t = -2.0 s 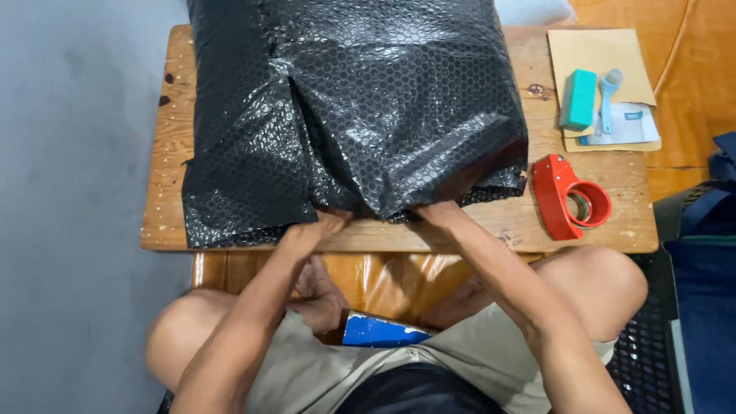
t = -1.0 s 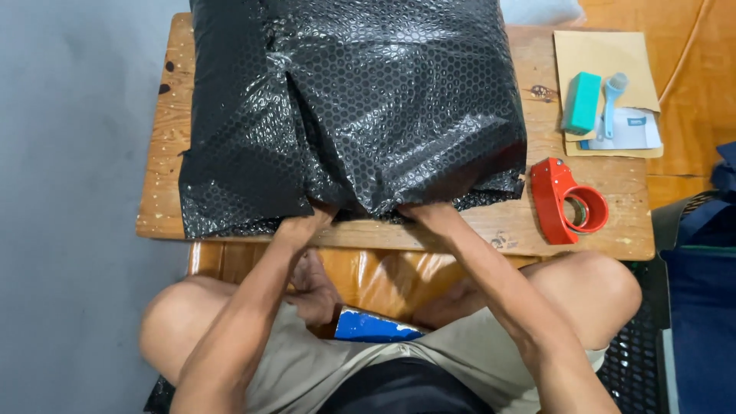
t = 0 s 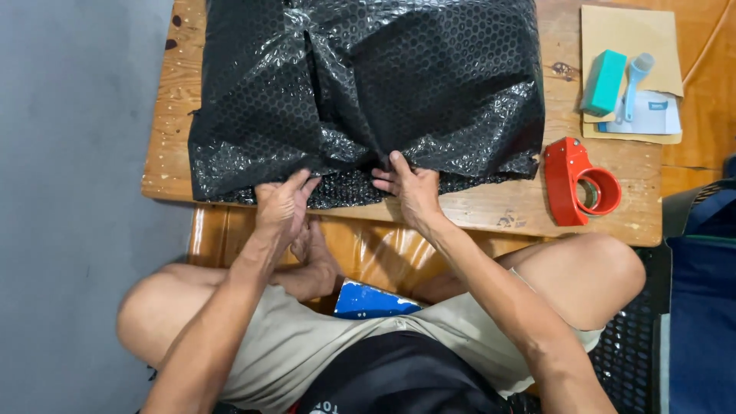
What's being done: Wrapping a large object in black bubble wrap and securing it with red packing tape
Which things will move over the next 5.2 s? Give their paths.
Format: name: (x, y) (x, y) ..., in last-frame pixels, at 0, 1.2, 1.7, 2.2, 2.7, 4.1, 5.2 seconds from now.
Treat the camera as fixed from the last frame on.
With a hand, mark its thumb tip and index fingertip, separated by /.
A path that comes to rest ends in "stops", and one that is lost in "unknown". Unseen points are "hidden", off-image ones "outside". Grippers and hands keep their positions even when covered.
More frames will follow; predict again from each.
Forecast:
large black bubble-wrapped package: (368, 94) (354, 100) (358, 102) (358, 100) (356, 98) (379, 106) (379, 106)
left hand: (305, 177)/(295, 162) (268, 153)/(268, 151) (296, 165)/(286, 160) (283, 126)/(287, 144) (282, 117)/(299, 116) (444, 200)/(454, 158) (434, 201)/(441, 157)
right hand: (394, 155)/(388, 162) (421, 146)/(436, 132) (411, 177)/(422, 148) (411, 177)/(423, 150) (403, 142)/(414, 115) (496, 194)/(534, 174) (447, 195)/(475, 174)

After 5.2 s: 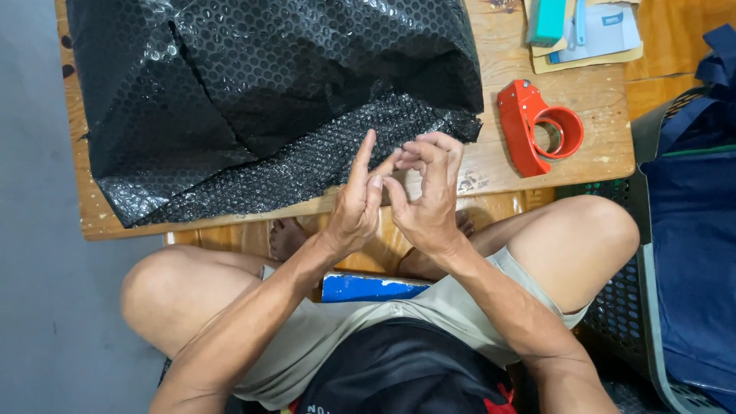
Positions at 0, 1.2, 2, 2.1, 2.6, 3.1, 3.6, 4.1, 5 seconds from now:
red tape dispenser: (537, 128) (537, 128) (537, 128) (537, 128) (537, 128) (537, 128) (537, 128) (536, 118) (464, 216)
left hand: (375, 179)/(371, 130) (367, 154)/(367, 128) (390, 168)/(393, 145) (382, 169)/(389, 150) (375, 168)/(373, 159) (393, 198)/(375, 166) (405, 214)/(384, 170) (412, 264)/(425, 231) (348, 126)/(426, 135)
right hand: (386, 170)/(407, 142) (376, 198)/(368, 193) (444, 146)/(408, 150) (444, 145)/(402, 153) (444, 144)/(405, 147) (499, 119)/(513, 108) (523, 113)/(554, 99) (508, 127)/(542, 107) (463, 227)/(462, 220)

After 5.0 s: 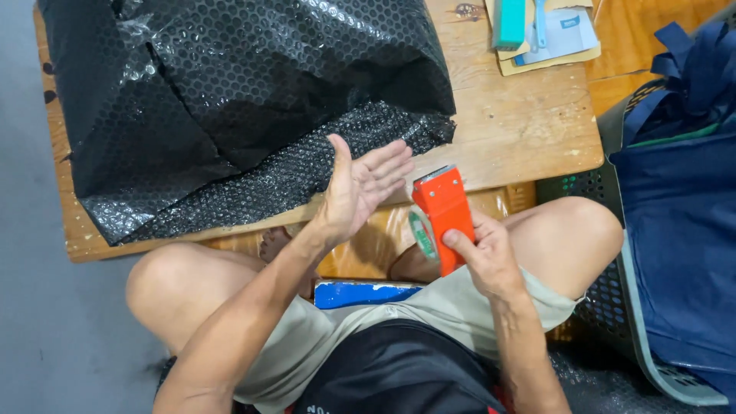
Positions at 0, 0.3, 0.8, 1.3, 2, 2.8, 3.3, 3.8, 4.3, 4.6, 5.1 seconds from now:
red tape dispenser: (442, 220) (446, 218) (445, 220) (452, 219) (427, 228) (429, 229) (421, 229) (414, 231) (404, 242) stops
left hand: (322, 138)/(401, 143) (386, 168)/(395, 156) (344, 141)/(397, 171) (389, 192)/(402, 176) (364, 157)/(386, 139) (365, 169)/(388, 144) (408, 190)/(382, 155) (398, 186)/(385, 167) (392, 185)/(374, 160) (393, 186)/(375, 157) (394, 186)/(376, 154)
right hand: (441, 230)/(439, 223) (450, 227)/(447, 217) (450, 227)/(446, 215) (459, 230)/(453, 218) (424, 242)/(427, 233) (428, 246)/(427, 231) (409, 258)/(415, 234) (396, 272)/(409, 244) (392, 279)/(404, 255) stops

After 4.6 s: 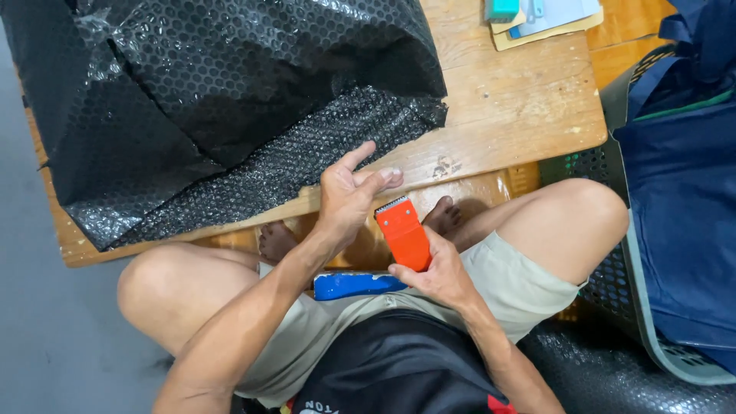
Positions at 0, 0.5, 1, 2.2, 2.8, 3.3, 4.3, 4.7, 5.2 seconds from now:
red tape dispenser: (403, 235) (406, 233) (403, 232) (518, 129) (518, 106) (516, 97) stops
left hand: (387, 175)/(368, 144) (388, 175)/(368, 141) (390, 179)/(371, 141) (455, 246)/(450, 148) (325, 164)/(396, 115) (369, 193)/(396, 129) (444, 256)/(459, 184) (440, 223)/(437, 140) (428, 186)/(421, 120)
right hand: (391, 272)/(402, 246) (394, 271)/(402, 248) (392, 268)/(401, 246) (504, 149)/(540, 132) (498, 109)/(537, 87) (434, 170)/(431, 168) (447, 197)/(451, 197) (494, 178)/(495, 188) (496, 170)/(519, 176)

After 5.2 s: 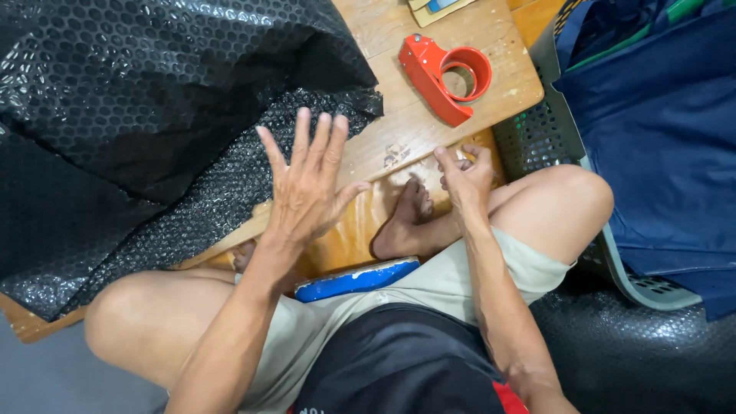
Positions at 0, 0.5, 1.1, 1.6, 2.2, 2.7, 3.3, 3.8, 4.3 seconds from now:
large black bubble-wrapped package: (149, 127) (149, 127) (119, 135) (178, 126) (164, 122) (145, 135) (120, 140) (109, 142) (102, 137)
left hand: (370, 184)/(344, 121) (260, 188)/(219, 166) (95, 216)/(99, 216) (139, 202)/(112, 222) (146, 197)/(135, 198) (88, 186)/(91, 175) (139, 166)/(116, 170) (136, 164)/(116, 163) (141, 160)/(125, 162)
right hand: (440, 150)/(465, 150) (403, 147)/(414, 133) (313, 75)/(325, 42) (110, 180)/(96, 160) (106, 189)/(106, 176) (98, 181)/(106, 176) (210, 182)/(187, 148) (251, 174)/(247, 140) (300, 160)/(308, 160)

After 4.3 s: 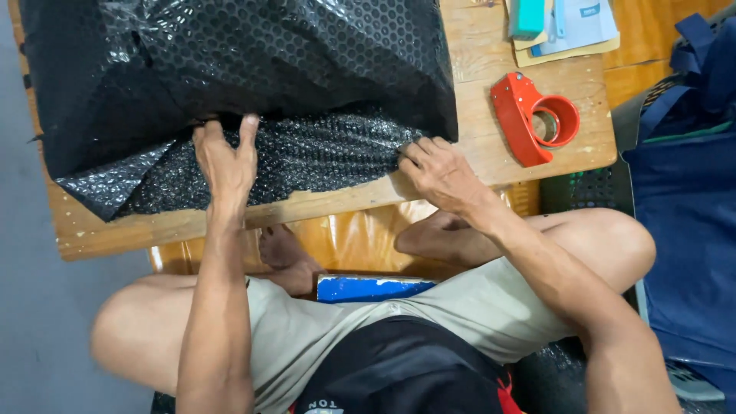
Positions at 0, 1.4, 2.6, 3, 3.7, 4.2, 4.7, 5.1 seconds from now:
large black bubble-wrapped package: (244, 92) (265, 63) (268, 60) (263, 59) (267, 60) (257, 64) (254, 69) (251, 67)
left hand: (247, 121)/(228, 119) (191, 135)/(197, 121) (180, 109)/(181, 99) (363, 99)/(379, 73) (350, 67)/(342, 65) (346, 57)/(337, 56) stops
right hand: (400, 163)/(405, 165) (420, 107)/(421, 105) (395, 56)/(416, 77) (392, 57)/(412, 73) (404, 68)/(417, 75) (439, 104)/(436, 73) (463, 92)/(459, 88) (456, 68)/(461, 66)

